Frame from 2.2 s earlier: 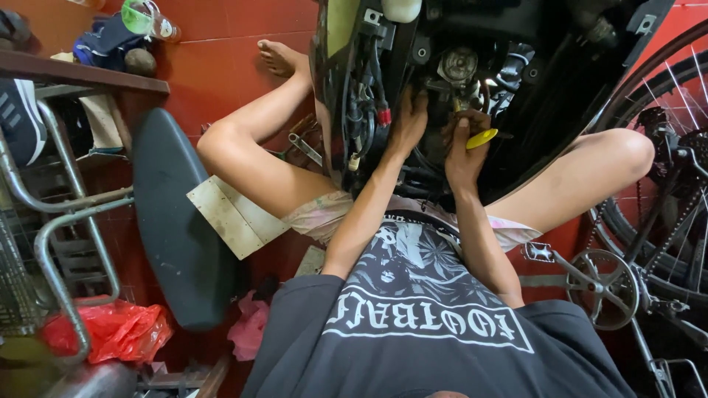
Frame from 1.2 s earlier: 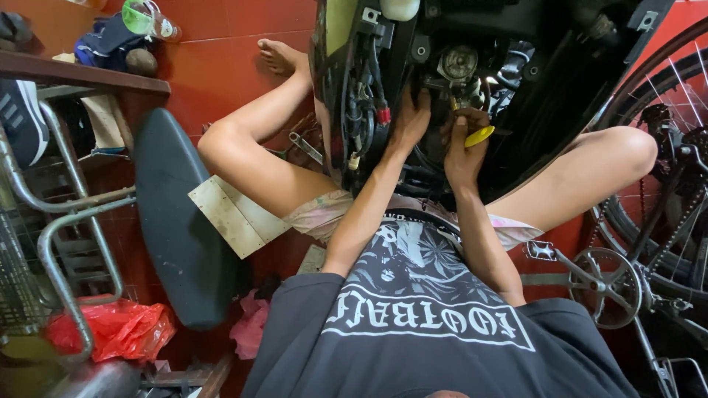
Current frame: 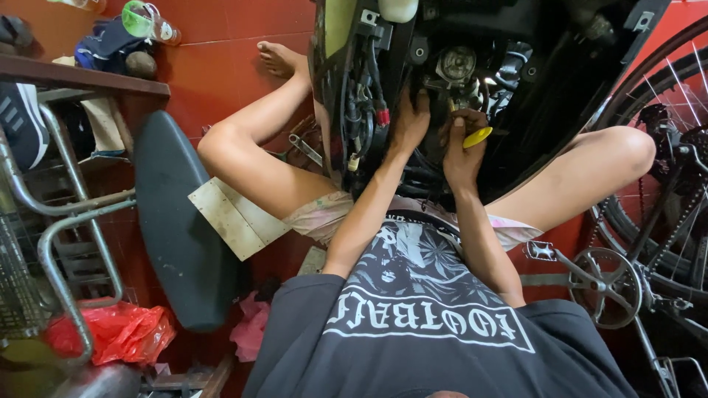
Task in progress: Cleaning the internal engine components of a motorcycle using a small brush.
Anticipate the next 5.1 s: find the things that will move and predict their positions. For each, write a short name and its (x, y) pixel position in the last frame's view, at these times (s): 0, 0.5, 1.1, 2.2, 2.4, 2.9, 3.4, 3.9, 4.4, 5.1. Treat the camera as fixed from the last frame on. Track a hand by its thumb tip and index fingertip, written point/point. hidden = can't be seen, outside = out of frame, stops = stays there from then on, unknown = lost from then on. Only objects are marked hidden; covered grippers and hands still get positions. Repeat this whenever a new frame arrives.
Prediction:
yellow-handled brush: (475, 136) (474, 136) (474, 136) (456, 92) (485, 98) (463, 126) (450, 131) (464, 176) (477, 119) (479, 153)
thin brown hose with metal tip: hidden hidden hidden hidden hidden hidden hidden (440, 109) (431, 186) (419, 146)
left hand: (420, 96)/(417, 83) (423, 94)/(417, 90) (422, 101)/(414, 82) (428, 105)/(430, 88) (437, 107)/(439, 104) (438, 105)/(437, 99) (424, 114)/(424, 97) (438, 131)/(438, 116) (429, 186)/(426, 181) (421, 167)/(419, 161)
right hand: (463, 119)/(455, 116) (461, 120)/(452, 117) (459, 119)/(452, 116) (436, 58)/(442, 51) (478, 61)/(489, 48) (453, 96)/(471, 97) (431, 105)/(441, 107) (439, 154)/(443, 143) (466, 119)/(465, 112) (469, 156)/(475, 138)

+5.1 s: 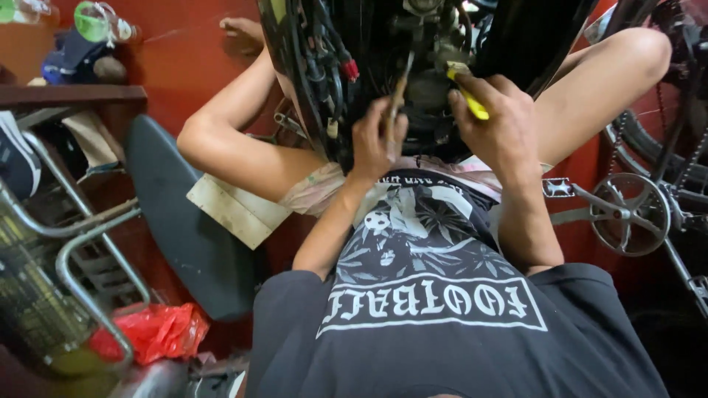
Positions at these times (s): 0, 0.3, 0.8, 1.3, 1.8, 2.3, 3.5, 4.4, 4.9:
yellow-handled brush: (465, 88) (425, 125) (459, 120) (423, 117) (445, 109) (447, 117) (432, 114) (433, 117) (433, 71)
thin brown hose with metal tip: (398, 95) (398, 55) (423, 66) hidden hidden hidden (433, 54) (412, 53) (391, 73)
left hand: (404, 118)/(402, 112) (405, 67)/(403, 33) (415, 75)/(417, 64) (430, 61)/(419, 61) (416, 51)/(417, 58) (410, 67)/(426, 52) (428, 60)/(435, 49) (424, 52)/(411, 63) (404, 74)/(393, 75)
right hand: (454, 94)/(458, 73) (422, 140)/(420, 128) (451, 133)/(462, 116) (424, 135)/(425, 112) (442, 121)/(446, 101) (440, 137)/(448, 115) (427, 136)/(430, 115) (413, 146)/(420, 116) (413, 76)/(418, 58)

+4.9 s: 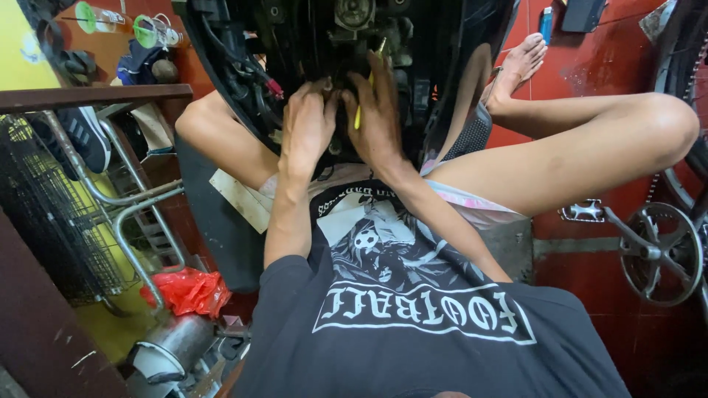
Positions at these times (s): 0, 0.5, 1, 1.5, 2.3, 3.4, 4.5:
yellow-handled brush: (367, 86) (367, 109) (376, 90) (350, 109) (354, 144) (364, 109) (377, 113)
thin brown hose with metal tip: (326, 88) (314, 89) (314, 97) (306, 99) (300, 81) (325, 80) (320, 77)
left hand: (337, 89)/(332, 89) (335, 90)/(325, 100) (333, 91)/(323, 113) (313, 100)/(307, 91) (305, 89)/(300, 67) (325, 88)/(320, 76) (319, 83)/(320, 81)
right hand: (345, 92)/(350, 74) (337, 133)/(344, 111) (344, 111)/(354, 108) (335, 146)/(340, 139) (340, 170)/(351, 166) (337, 88)/(350, 120) (372, 114)/(369, 112)

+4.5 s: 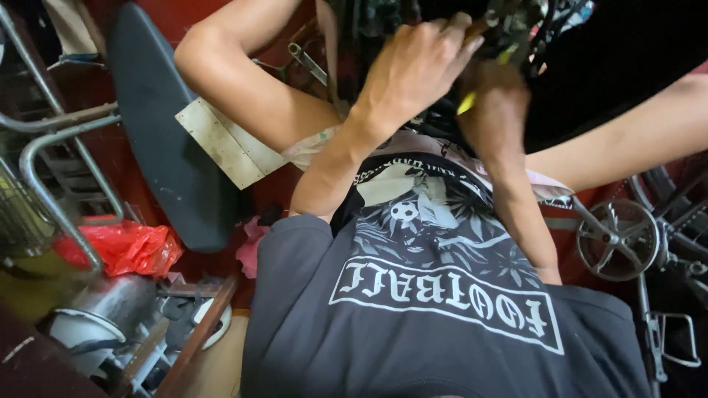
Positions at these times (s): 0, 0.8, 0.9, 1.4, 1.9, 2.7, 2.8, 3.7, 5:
yellow-handled brush: (482, 83) (503, 100) (500, 98) (515, 109) (502, 94) (531, 63) (544, 38) (559, 6) outside
thin brown hose with metal tip: (477, 29) (467, 41) (467, 37) (465, 34) (465, 35) hidden hidden hidden hidden
left hand: (480, 37)/(466, 32) (475, 48)/(459, 32) (474, 49)/(458, 37) (475, 47)/(458, 37) (473, 47)/(459, 39) (460, 68)/(472, 40) stops
right hand: (472, 83)/(474, 80) (479, 71)/(462, 90) (479, 67)/(481, 96) (493, 78)/(480, 108) (492, 72)/(476, 89) (499, 60)/(501, 57) (519, 39)/(509, 40) outside/(536, 8) outside

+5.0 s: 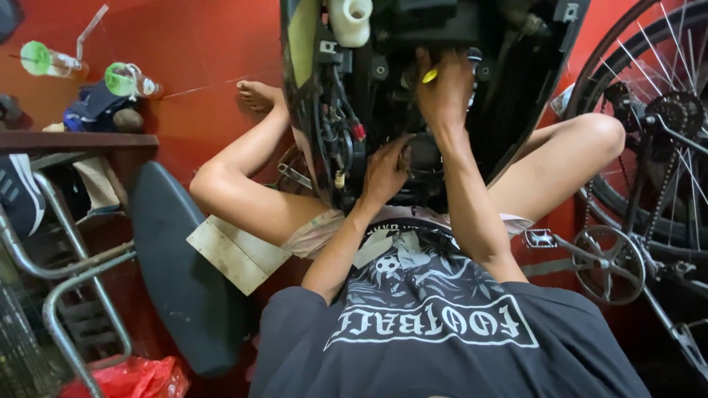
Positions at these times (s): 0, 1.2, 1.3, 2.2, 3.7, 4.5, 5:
yellow-handled brush: (430, 75) (428, 77) (422, 72) (426, 98) (444, 79) (451, 91) (443, 88)
right hand: (425, 51)/(434, 56) (426, 54)/(431, 39) (420, 71)/(430, 59) (410, 77)/(415, 91) (451, 61)/(447, 82) (468, 78)/(452, 95) (458, 72)/(418, 84)

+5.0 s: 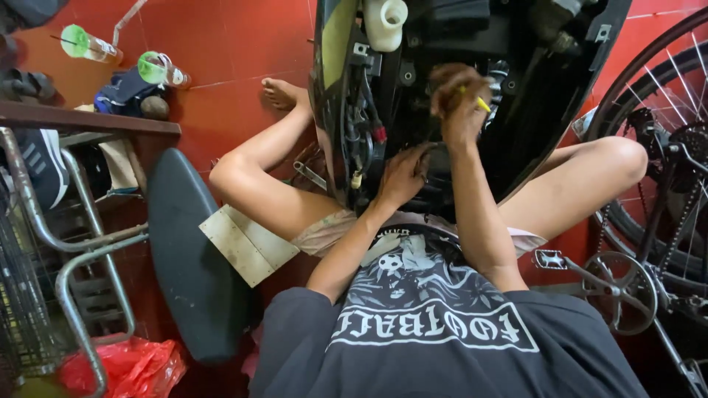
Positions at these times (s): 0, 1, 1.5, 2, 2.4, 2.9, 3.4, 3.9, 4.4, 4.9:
yellow-handled brush: (471, 96) (449, 84) (468, 104) (450, 73) (443, 106) (480, 101) (451, 71) (453, 73) (451, 94) (447, 107)
right hand: (489, 82)/(446, 91) (444, 72)/(439, 71) (474, 90)/(462, 83) (439, 60)/(434, 65) (438, 91)/(436, 79) (479, 85)/(474, 95) (439, 64)/(441, 69) (439, 66)/(443, 76) (444, 78)/(440, 71) (443, 89)/(441, 96)

